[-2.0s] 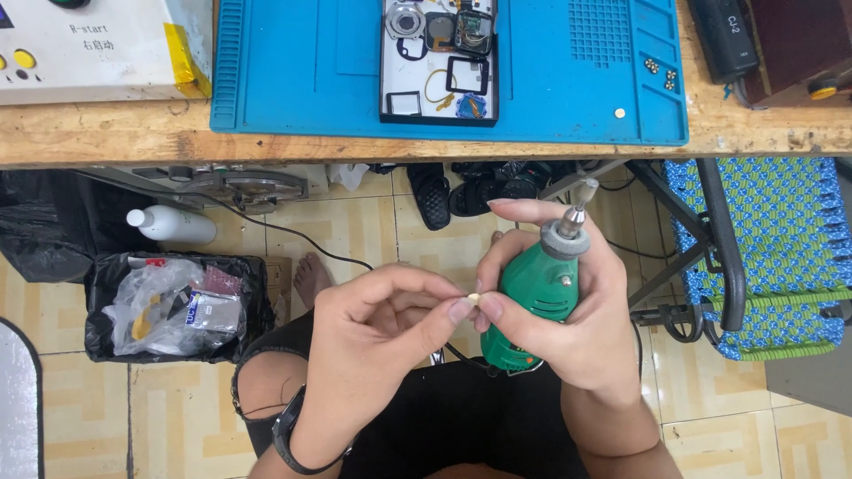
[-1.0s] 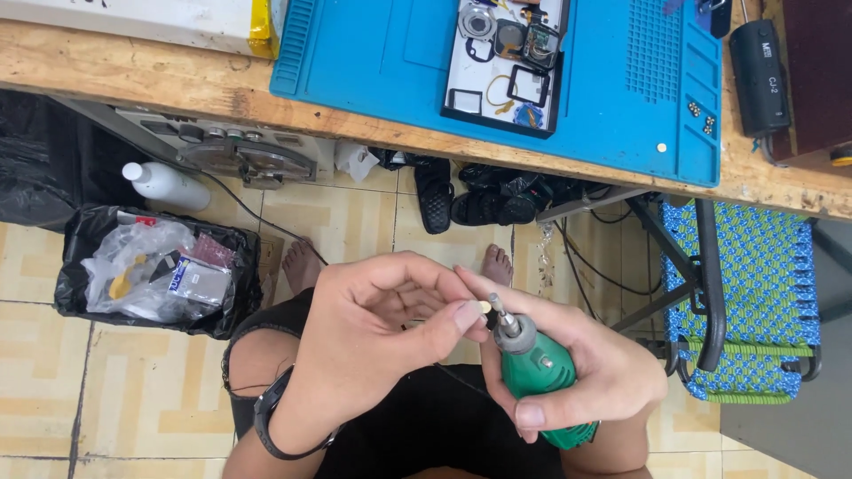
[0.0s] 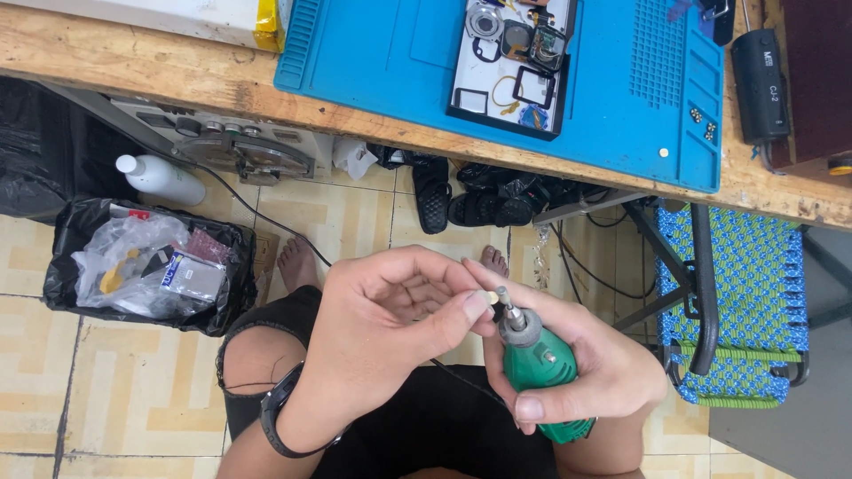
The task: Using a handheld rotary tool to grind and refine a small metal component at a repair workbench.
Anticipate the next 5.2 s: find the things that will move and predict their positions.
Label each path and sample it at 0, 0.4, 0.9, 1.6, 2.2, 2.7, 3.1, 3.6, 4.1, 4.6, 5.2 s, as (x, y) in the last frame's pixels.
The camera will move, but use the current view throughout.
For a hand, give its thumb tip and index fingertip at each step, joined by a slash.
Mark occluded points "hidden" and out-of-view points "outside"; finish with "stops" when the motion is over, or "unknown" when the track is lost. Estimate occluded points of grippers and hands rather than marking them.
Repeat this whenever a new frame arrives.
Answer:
green rotary tool: (542, 370) (541, 368) (538, 362) (525, 349) (540, 345) (539, 347) (536, 355) (534, 358) (535, 366) stops
small gold metal disc: (491, 298) (493, 295) (493, 285) (490, 264) (492, 259) (492, 266) (493, 273) (493, 280) (486, 300) (485, 305) (482, 310)
left hand: (486, 305)/(481, 300) (482, 301)/(483, 297) (487, 290)/(484, 289) (480, 266)/(482, 268) (483, 270)/(489, 247) (487, 280)/(487, 260) (483, 281)/(485, 266) (483, 289)/(429, 286) (475, 302)/(399, 291) (474, 306)/(391, 290) (474, 309)/(390, 294)
right hand: (519, 411)/(471, 265) (516, 409)/(470, 262) (514, 400)/(473, 254) (495, 382)/(463, 238) (507, 368)/(490, 225) (506, 377)/(482, 233) (500, 389)/(468, 245) (506, 393)/(466, 257) (513, 413)/(463, 269) (513, 414)/(458, 272) (513, 416)/(458, 277)

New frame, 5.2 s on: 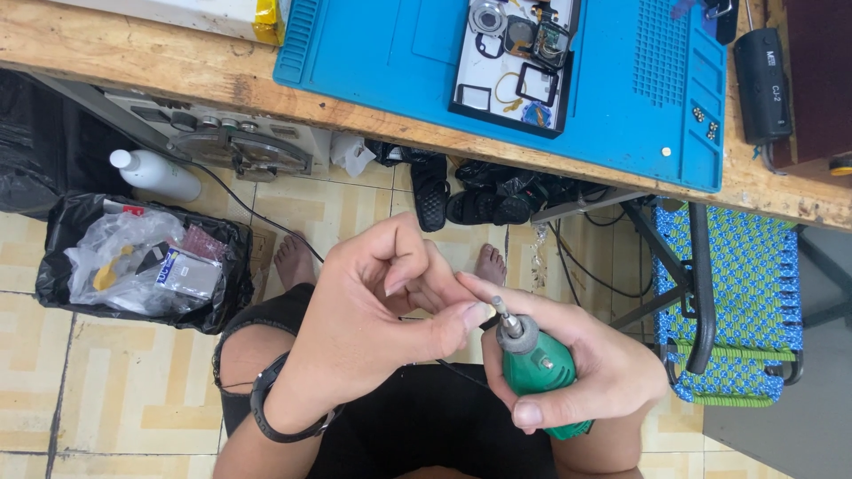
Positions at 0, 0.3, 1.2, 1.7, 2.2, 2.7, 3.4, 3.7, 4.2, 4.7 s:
green rotary tool: (541, 371) (538, 371) (546, 361) (541, 358) (533, 353) (520, 270) (420, 178) (354, 68) (374, 35) (391, 7)
small gold metal disc: (489, 311) (485, 315) (506, 291) (502, 283) (495, 277) (275, 178) (116, 177) (72, 190) (159, 243) (368, 255)
left hand: (480, 311)/(396, 295) (476, 314)/(393, 295) (495, 297)/(413, 301) (491, 290)/(426, 315) (487, 282)/(442, 298) (269, 193)/(271, 157) (110, 189)/(117, 161) (67, 200)/(64, 177) (154, 232)/(158, 233) (373, 241)/(365, 243)
right hand: (518, 418)/(463, 278) (514, 421)/(460, 282) (526, 404)/(474, 266) (518, 397)/(472, 260) (509, 393)/(469, 255) (504, 288)/(524, 148) (404, 176)/(489, 24) (324, 70)/outside outside (699, 131)/(688, 120)

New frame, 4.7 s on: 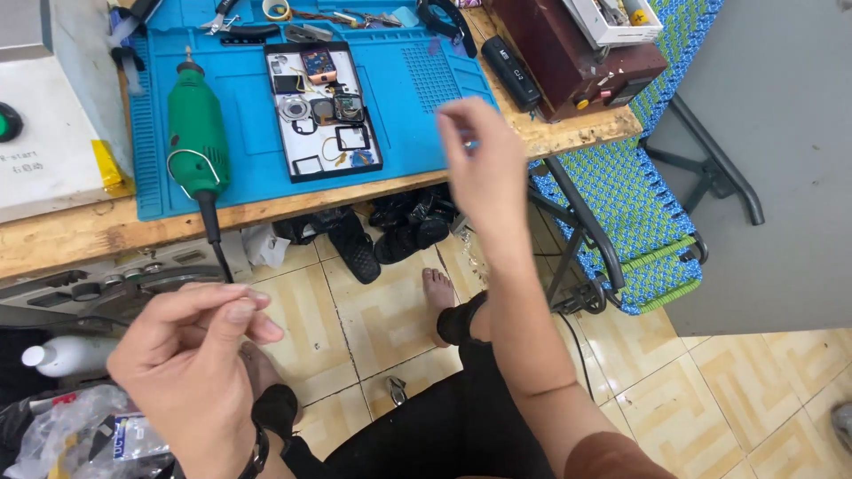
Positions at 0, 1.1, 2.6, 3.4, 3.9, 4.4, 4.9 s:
small gold metal disc: (245, 301) (403, 245) (387, 266) (378, 278) (388, 269) (390, 282) (378, 261)
small gold metal disc: hidden (411, 253) (395, 272) (380, 288) (388, 279) (398, 291) hidden
left hand: (245, 289)/(238, 293) (393, 257)/(395, 241) (387, 268)/(382, 256) (382, 279)/(377, 272) (387, 273)/(382, 263) (394, 284)/(376, 263) (386, 285)/(389, 270)
right hand: (442, 122)/(433, 118) (411, 245)/(412, 244) (392, 266)/(401, 242) (406, 267)/(400, 250) (397, 272)/(393, 240) (393, 284)/(391, 247) (399, 283)/(400, 247)

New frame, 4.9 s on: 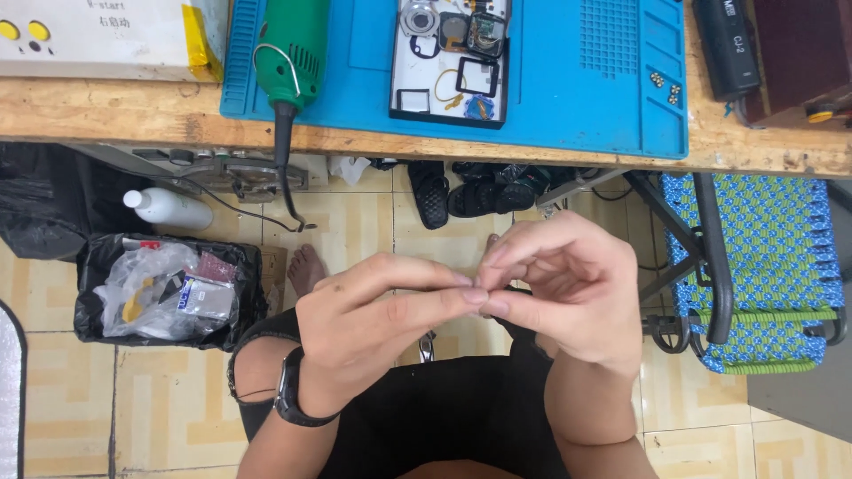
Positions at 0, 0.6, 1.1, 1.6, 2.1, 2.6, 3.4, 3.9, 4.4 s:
green rotary tool: (293, 40) (293, 40) (293, 40) (293, 40) (371, 131) (497, 284) (498, 269) (521, 266) (505, 268)
small gold metal disc: (466, 263) (458, 227) (314, 215) (14, 265) (124, 251) (371, 280) (439, 309) (473, 306) (460, 303)
left hand: (468, 309)/(479, 294) (460, 230)/(467, 226) (324, 209)/(325, 216) (5, 266)/outside (121, 254)/(106, 229) (367, 292)/(367, 273) (431, 312)/(437, 302) (462, 317)/(463, 293) (453, 313)/(450, 292)
right hand: (483, 305)/(502, 262) (680, 145)/(697, 131) outside/(846, 169) outside (368, 172)/(343, 98) (498, 368)/(464, 187) (452, 308)/(466, 213) (478, 306)/(491, 210) (464, 301)/(478, 205)

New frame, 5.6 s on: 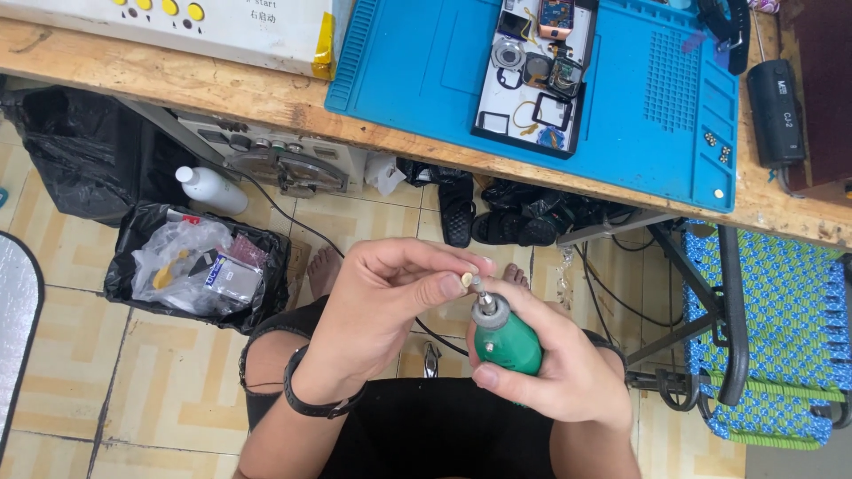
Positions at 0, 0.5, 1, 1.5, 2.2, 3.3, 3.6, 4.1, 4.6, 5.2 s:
left hand: (464, 283)/(470, 270) (466, 281)/(466, 268) (464, 284)/(463, 274) (461, 285)/(456, 278) (462, 286)/(459, 279) (461, 274)/(464, 264) (463, 272)/(464, 267) (462, 272)/(461, 265) stops
right hand: (477, 373)/(471, 280) (470, 365)/(461, 277) (472, 368)/(461, 289) (473, 373)/(463, 289) (476, 373)/(463, 291) (473, 365)/(467, 275) (471, 364)/(467, 273) (470, 362)/(467, 272) (472, 356)/(468, 267) (470, 353)/(466, 263)

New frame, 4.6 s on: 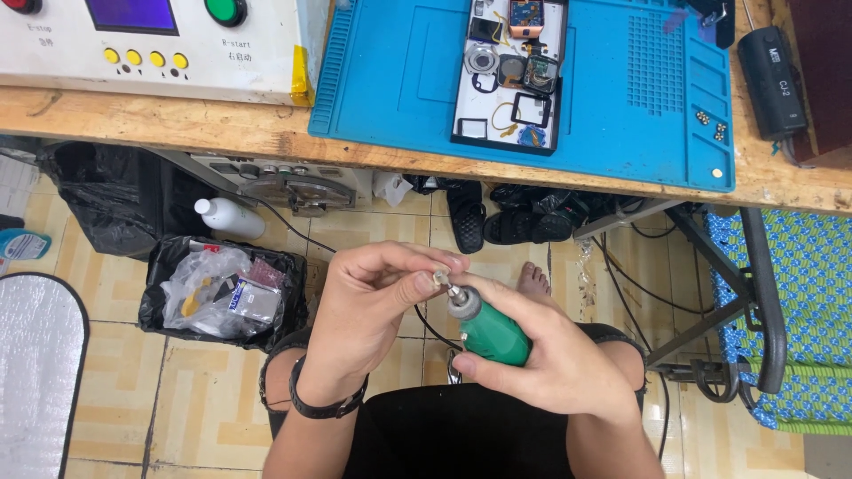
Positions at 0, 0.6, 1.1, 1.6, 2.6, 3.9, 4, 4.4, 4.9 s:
small gold metal disc: (438, 277) (436, 274) (437, 276) (436, 277) (433, 276) (431, 291) stops
left hand: (436, 281)/(437, 273) (435, 276)/(438, 270) (434, 279)/(438, 270) (435, 278)/(439, 272) (434, 281)/(436, 269) (435, 302)/(421, 291) stops
right hand: (457, 363)/(448, 275) (455, 360)/(445, 272) (454, 364)/(442, 276) (455, 365)/(442, 279) (459, 365)/(446, 276) (461, 377)/(440, 292) stops

